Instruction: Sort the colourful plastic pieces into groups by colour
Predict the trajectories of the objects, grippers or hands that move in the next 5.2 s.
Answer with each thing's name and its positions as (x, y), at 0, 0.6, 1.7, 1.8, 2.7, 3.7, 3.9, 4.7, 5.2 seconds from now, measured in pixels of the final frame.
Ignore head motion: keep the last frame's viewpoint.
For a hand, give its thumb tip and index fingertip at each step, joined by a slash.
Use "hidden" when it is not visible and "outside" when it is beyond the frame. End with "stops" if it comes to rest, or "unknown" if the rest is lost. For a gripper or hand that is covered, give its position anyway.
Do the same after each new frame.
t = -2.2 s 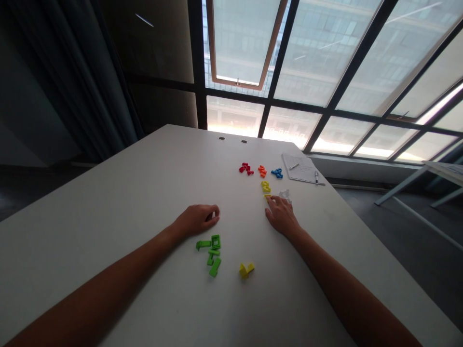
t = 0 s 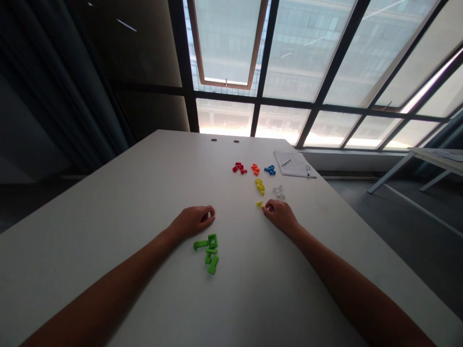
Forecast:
yellow T-shaped plastic piece: (260, 204) (266, 198) (266, 193) stops
green square ring piece: (213, 241) (213, 241) (213, 241) (213, 241) (219, 233) (221, 226) (226, 220) (240, 190) (239, 180)
right hand: (264, 208)/(266, 210) (270, 204)/(269, 203) (269, 203)/(266, 193) (261, 208)/(255, 201) (226, 258)/(216, 246) (229, 254)/(219, 232) (230, 249)/(224, 224) (238, 202)/(240, 192) (235, 189)/(240, 179)

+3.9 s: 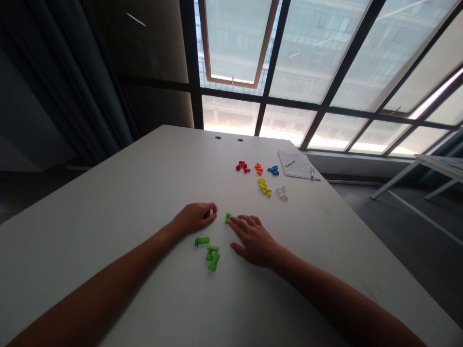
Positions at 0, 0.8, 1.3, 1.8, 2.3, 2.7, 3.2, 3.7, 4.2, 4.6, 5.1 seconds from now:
green square ring piece: (228, 218) (243, 189) (242, 179) stops
green L-shaped plastic piece: (203, 241) (203, 241) (203, 241) (203, 241) (200, 241) (229, 210) (239, 190) (238, 180) stops
right hand: (231, 247)/(226, 222) (240, 201)/(243, 191) (238, 188)/(243, 177) (238, 201)/(233, 199) (209, 255)/(201, 245) (232, 214)/(229, 214) (236, 204)/(240, 191) (229, 194)/(237, 182) (232, 193)/(235, 184) (230, 218)/(224, 217) (224, 249)/(218, 247)

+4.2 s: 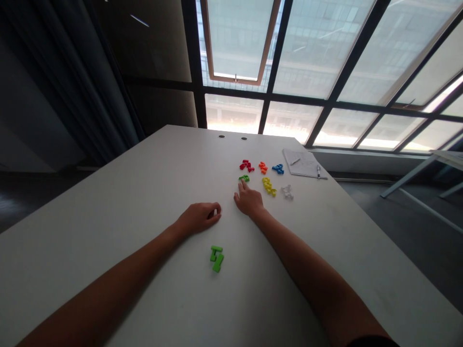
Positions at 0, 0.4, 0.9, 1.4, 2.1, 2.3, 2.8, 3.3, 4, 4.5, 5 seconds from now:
green T-shaped plastic piece: (215, 251) (215, 251) (218, 244) (244, 204) (248, 199) (248, 196) (248, 184) stops
green plastic bar piece: (218, 263) (218, 263) (218, 263) (218, 263) (218, 263) (218, 263) (218, 263) (218, 263) (218, 263) (228, 237) (243, 210)
right hand: (236, 193)/(239, 184) (234, 219)/(228, 217) (229, 250)/(223, 248) (252, 205)/(246, 202) (249, 209)/(246, 201) (248, 207)/(247, 198) (244, 193)/(245, 181) (245, 195)/(242, 187) (237, 247)/(225, 245) (235, 241)/(228, 239) (248, 212)/(241, 202)

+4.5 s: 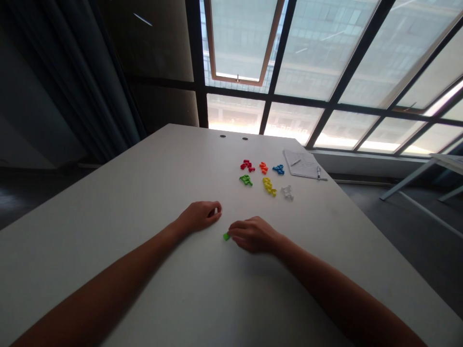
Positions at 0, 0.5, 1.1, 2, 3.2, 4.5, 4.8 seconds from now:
green plastic bar piece: (228, 235) (243, 209) (243, 204) (246, 185) stops
right hand: (235, 239)/(229, 237) (248, 210)/(242, 201) (243, 216)/(241, 203) (244, 200)/(243, 189) (245, 197)/(246, 189) (244, 199)/(242, 194) (247, 208)/(243, 203)

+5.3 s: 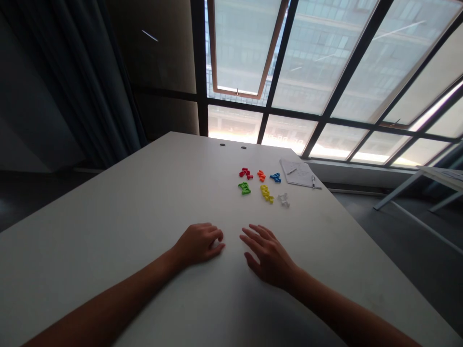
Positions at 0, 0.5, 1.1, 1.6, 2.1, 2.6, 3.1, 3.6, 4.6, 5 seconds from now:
cluster of orange plastic pieces: (261, 175) (261, 175) (261, 175) (261, 175) (261, 175) (261, 175) (261, 175) (261, 175) (261, 176) (252, 169)
cluster of blue plastic pieces: (276, 177) (276, 177) (276, 177) (276, 177) (276, 177) (276, 177) (276, 177) (276, 177) (263, 172) (259, 170)
cluster of yellow plastic pieces: (265, 190) (265, 190) (265, 190) (265, 190) (265, 190) (265, 190) (265, 190) (265, 190) (265, 190) (271, 197)
left hand: (223, 246)/(220, 243) (224, 257)/(231, 226) stops

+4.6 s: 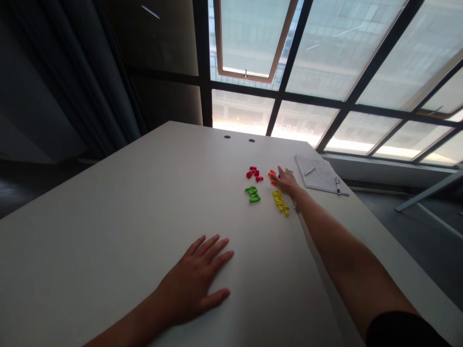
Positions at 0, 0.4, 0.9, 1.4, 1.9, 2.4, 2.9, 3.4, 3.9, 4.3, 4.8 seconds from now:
green square ring piece: (253, 190) (253, 190) (253, 190) (253, 190) (253, 190) (253, 190) (253, 190) (218, 268) (217, 274) hidden hidden
green L-shaped plastic piece: (249, 191) (249, 191) (240, 211) (192, 268) stops
green T-shaped plastic piece: (254, 196) (254, 196) (259, 222) (259, 279) (259, 279) (255, 291) hidden hidden hidden hidden hidden
green plastic bar piece: (255, 200) (255, 200) (264, 226) (272, 283) (272, 283) (262, 297) hidden hidden hidden hidden hidden
cluster of red plastic pieces: (254, 173) (252, 172) (244, 193) (232, 226) (232, 226) (232, 226) (232, 226) (216, 251) (203, 245) stops
cluster of orange plastic pieces: (273, 177) (263, 169) (252, 187) (249, 229) (249, 229) (249, 229) (249, 229) (229, 240) (219, 242) (211, 244) (211, 244)
cluster of blue plastic pieces: (276, 172) (270, 169) (262, 184) (256, 213) (252, 214) (233, 226) (233, 226) (232, 222) (231, 219) (233, 221) (228, 226)
cluster of white plastic pieces: (300, 209) (300, 209) (300, 209) (300, 209) (259, 252) (235, 265) (234, 263) (229, 264) hidden hidden hidden
cluster of yellow plastic pieces: (278, 197) (285, 206) (297, 220) (292, 230) (271, 258) (255, 265) (245, 247) (245, 239) (249, 248) (253, 254) hidden
left hand: (226, 292)/(236, 254) (226, 293)/(235, 255) (226, 289)/(235, 254) (220, 278)/(228, 273) (237, 302)/(249, 296) outside (297, 308)/(301, 283) (264, 217)/(268, 199) (276, 249)/(264, 229) (266, 265)/(266, 238) (269, 268)/(265, 238)
right hand: (270, 175)/(279, 167) (247, 173)/(254, 165) (240, 203)/(243, 186) (277, 202)/(274, 191) (255, 223)/(254, 207) (253, 238)/(249, 215) (294, 205)/(283, 202) (292, 204)/(281, 203) (286, 204)/(277, 204) (283, 206)/(275, 206) (280, 206)/(273, 207)

